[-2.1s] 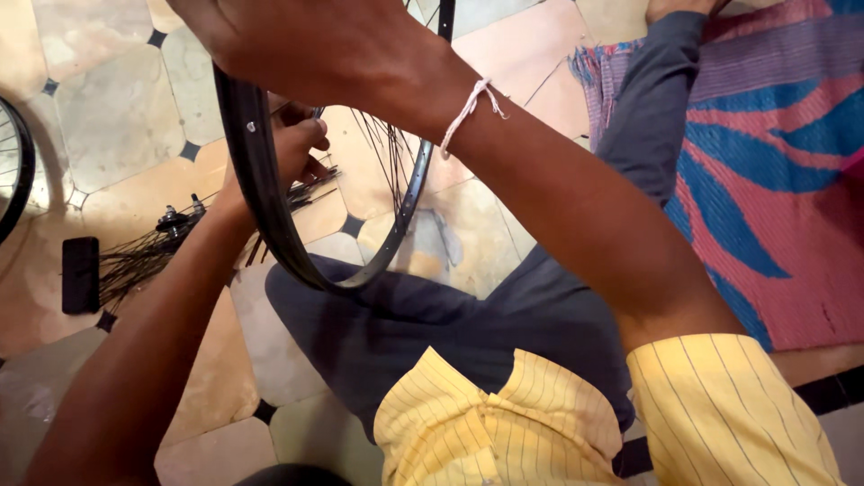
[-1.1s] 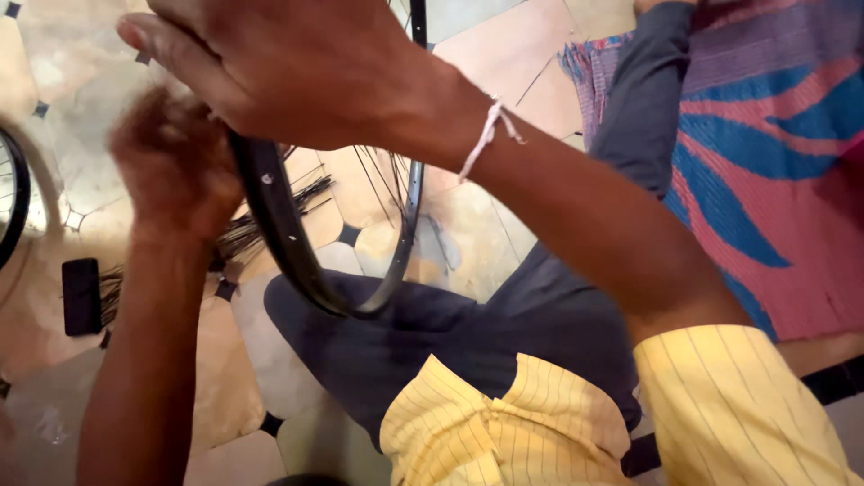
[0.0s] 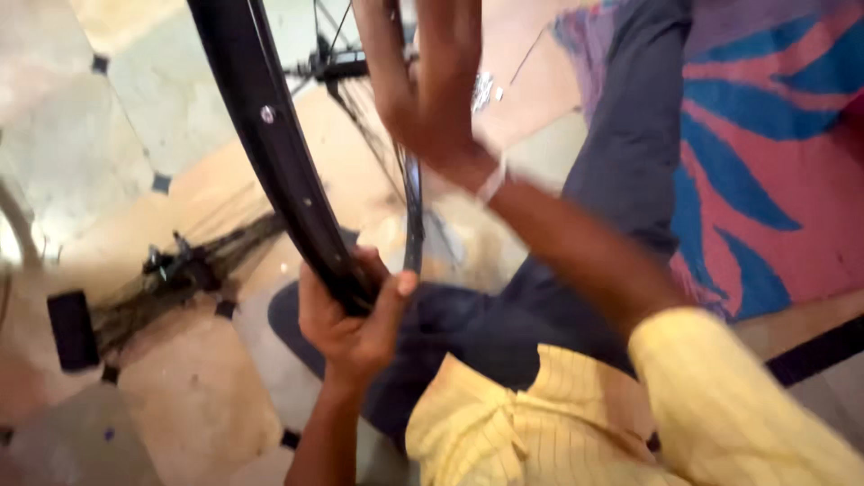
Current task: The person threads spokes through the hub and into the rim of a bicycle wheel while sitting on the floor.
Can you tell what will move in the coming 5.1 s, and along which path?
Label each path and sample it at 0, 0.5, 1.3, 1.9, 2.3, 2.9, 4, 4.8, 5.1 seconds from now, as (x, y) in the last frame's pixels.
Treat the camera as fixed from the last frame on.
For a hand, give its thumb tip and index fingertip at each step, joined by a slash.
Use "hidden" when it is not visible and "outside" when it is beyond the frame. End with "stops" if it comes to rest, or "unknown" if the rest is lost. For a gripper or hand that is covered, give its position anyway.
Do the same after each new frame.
partly laced black bicycle wheel: (321, 94) (332, 101) (337, 112) (334, 116) (330, 104) (328, 110) (348, 131) (356, 125) (331, 124)
left hand: (405, 274)/(363, 258) (429, 270)/(368, 226) (419, 268)/(365, 235) (385, 245)/(319, 193) (376, 243)/(309, 189) (401, 230)/(321, 200) (472, 237)/(408, 196) (444, 224)/(411, 196) (339, 233)/(307, 186)
right hand: (383, 28)/(390, 10) (413, 189)/(402, 154) (397, 109)/(391, 93) (381, 192)/(371, 181) (429, 69)/(410, 60) (497, 114)/(502, 101) (389, 197)/(355, 168) (401, 213)/(399, 151) (359, 214)/(322, 198)

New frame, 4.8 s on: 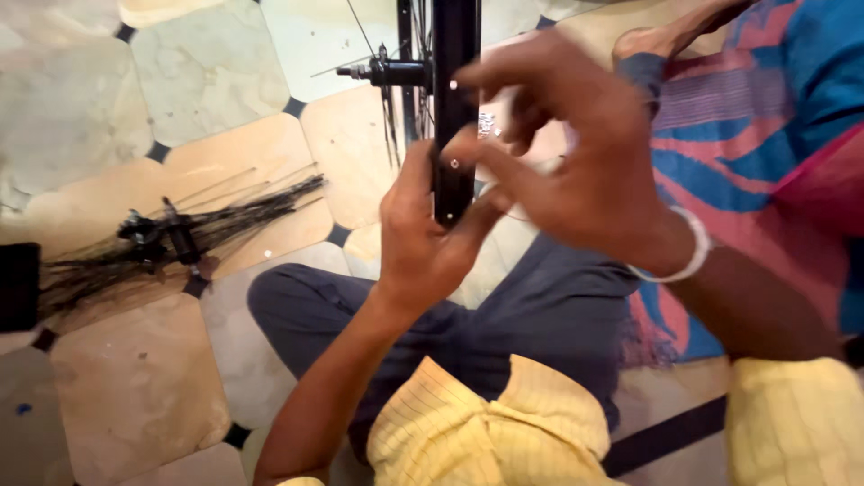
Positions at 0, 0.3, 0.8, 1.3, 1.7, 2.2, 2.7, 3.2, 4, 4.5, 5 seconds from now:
partly laced black bicycle wheel: (432, 88) (411, 83) (405, 81) (405, 83) (412, 81) (435, 82) (383, 88) (401, 77) (439, 100) (433, 98) (407, 107)
left hand: (488, 183)/(463, 156) (417, 163)/(391, 124) (392, 177)/(367, 127) (392, 180)/(365, 123) (396, 173)/(369, 127) (449, 222)/(372, 149) (407, 204)/(373, 175) (460, 196)/(414, 171) (501, 216)/(468, 178) (488, 222)/(470, 163) (373, 190)/(379, 201)
right hand: (476, 149)/(490, 95) (407, 171)/(372, 157) (396, 165)/(358, 163) (394, 174)/(354, 166) (404, 196)/(363, 151) (427, 165)/(411, 121) (469, 194)/(475, 185) (486, 131)/(487, 118) (492, 188)/(477, 143) (465, 193)/(434, 173) (382, 159)/(364, 159)

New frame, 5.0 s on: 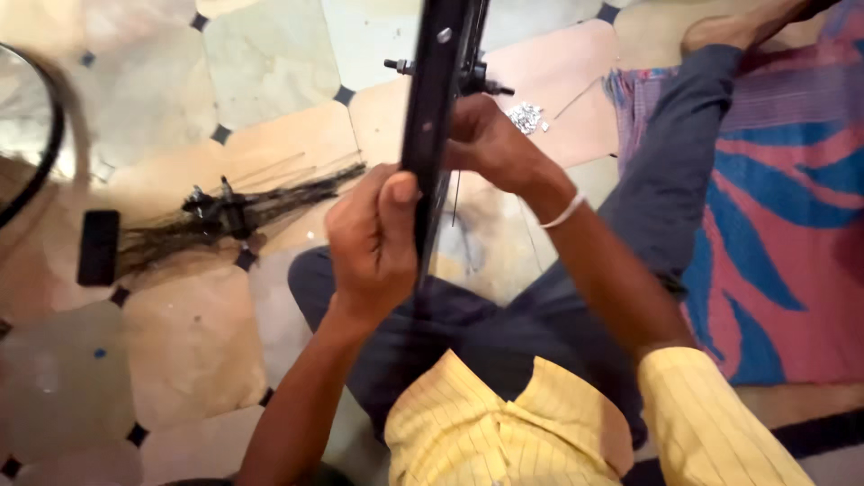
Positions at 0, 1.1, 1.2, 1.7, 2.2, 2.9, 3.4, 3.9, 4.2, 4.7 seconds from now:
partly laced black bicycle wheel: (443, 94) (434, 108) (432, 107) (432, 105) (429, 106) (432, 106) (437, 100) (440, 101) (435, 103) (433, 103)
left hand: (405, 177)/(413, 188) (308, 183)/(322, 202) (307, 189)/(315, 204) (302, 188)/(313, 205) (302, 188)/(307, 204) (307, 186)/(314, 202) (343, 184)/(324, 158) (343, 190)/(327, 167) (341, 198)/(323, 174) (354, 205)/(328, 174)
right hand: (419, 146)/(403, 146) (366, 168)/(383, 172) (365, 172)/(383, 174) (364, 169)/(380, 172) (364, 171)/(381, 175) (369, 167)/(382, 172) (362, 158)/(348, 174) (384, 204)/(347, 147) (384, 190)/(352, 160) (361, 182)/(328, 169)

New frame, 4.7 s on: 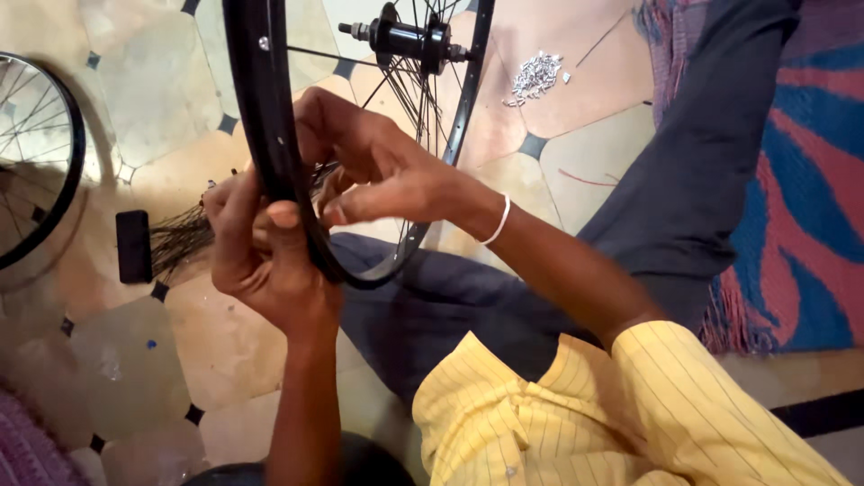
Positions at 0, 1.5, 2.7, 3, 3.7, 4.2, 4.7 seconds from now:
partly laced black bicycle wheel: (369, 70) (376, 61) (371, 53) (418, 36) (392, 27) (412, 41) (390, 41)
left hand: (287, 203)/(264, 168) (265, 193)/(292, 143) (277, 134)/(315, 110) (450, 210)/(414, 212) (453, 194)/(397, 140) (461, 178)/(403, 136) (468, 201)/(422, 139)
right hand: (296, 175)/(262, 162) (349, 123)/(366, 133) (382, 52)/(387, 44) (457, 47)/(480, 23) (442, 147)/(433, 133) (575, 42)/(581, 34) (563, 62)/(570, 61)

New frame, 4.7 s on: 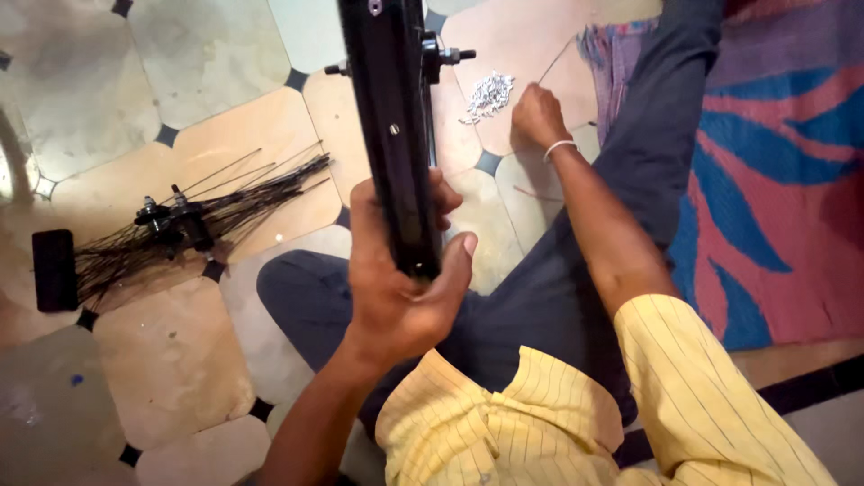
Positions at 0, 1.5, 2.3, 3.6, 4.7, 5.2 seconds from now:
partly laced black bicycle wheel: (398, 88) (401, 118) (354, 136) (382, 122) (389, 131) (394, 135)
left hand: (468, 242)/(427, 183) (497, 248)/(445, 214) (355, 260)/(318, 203) (468, 298)/(405, 236) (495, 231)/(446, 214) (483, 237)/(445, 218)
right hand: (520, 99)/(526, 100) (437, 264)/(434, 210) (404, 192)/(370, 179) (511, 124)/(517, 119) (557, 45)/(543, 31) (443, 265)/(377, 214)

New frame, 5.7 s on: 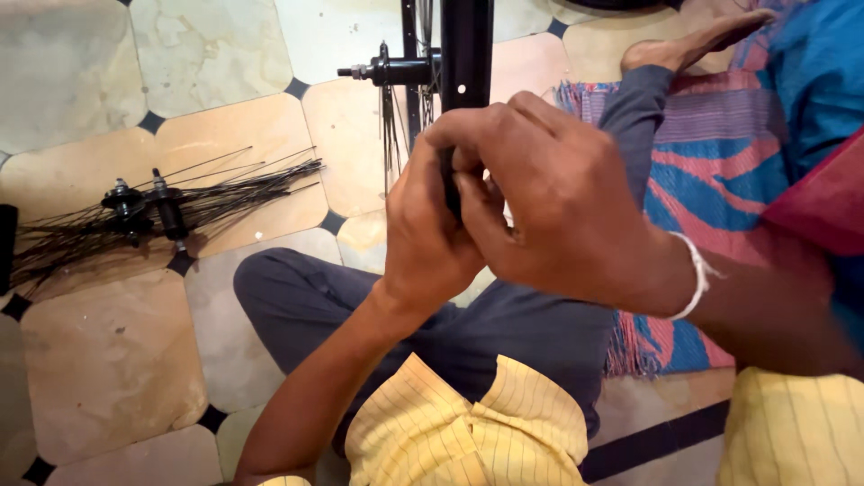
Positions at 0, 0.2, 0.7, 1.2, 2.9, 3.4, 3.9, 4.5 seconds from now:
partly laced black bicycle wheel: (439, 81) (440, 84) (435, 79) (438, 81) hidden hidden outside (477, 58)
left hand: (494, 173)/(471, 139) (460, 172)/(445, 152) (413, 183)/(386, 136) (414, 180)/(387, 135) unknown
right hand: (463, 172)/(441, 137) (500, 119)/(494, 95) (414, 188)/(371, 138) (415, 192)/(387, 148) (500, 147)/(501, 145) (433, 83)/(431, 75) (457, 151)/(461, 152) (460, 52)/(463, 49)

